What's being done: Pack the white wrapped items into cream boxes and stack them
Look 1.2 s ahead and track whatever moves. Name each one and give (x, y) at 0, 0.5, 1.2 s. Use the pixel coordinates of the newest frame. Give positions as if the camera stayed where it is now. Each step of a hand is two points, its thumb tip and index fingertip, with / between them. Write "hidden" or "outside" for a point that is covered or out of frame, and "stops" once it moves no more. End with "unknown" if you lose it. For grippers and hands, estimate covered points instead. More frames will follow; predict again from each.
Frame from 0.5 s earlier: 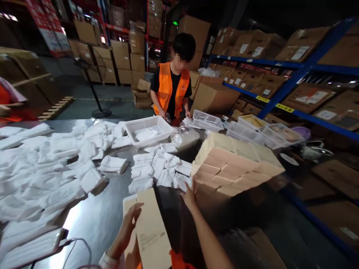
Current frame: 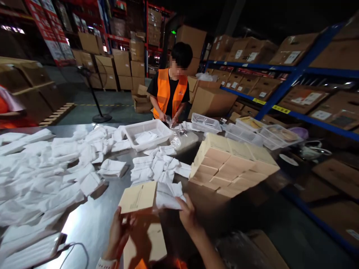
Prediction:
cream cardboard box: (138, 198) (149, 206) (147, 228)
white wrapped item: (169, 196) (172, 189) hidden
left hand: (126, 205)/(127, 207) (138, 226)/(128, 210) (138, 224)/(139, 211)
right hand: (179, 203)/(173, 197) (152, 224)/(159, 209) (153, 231)/(157, 217)

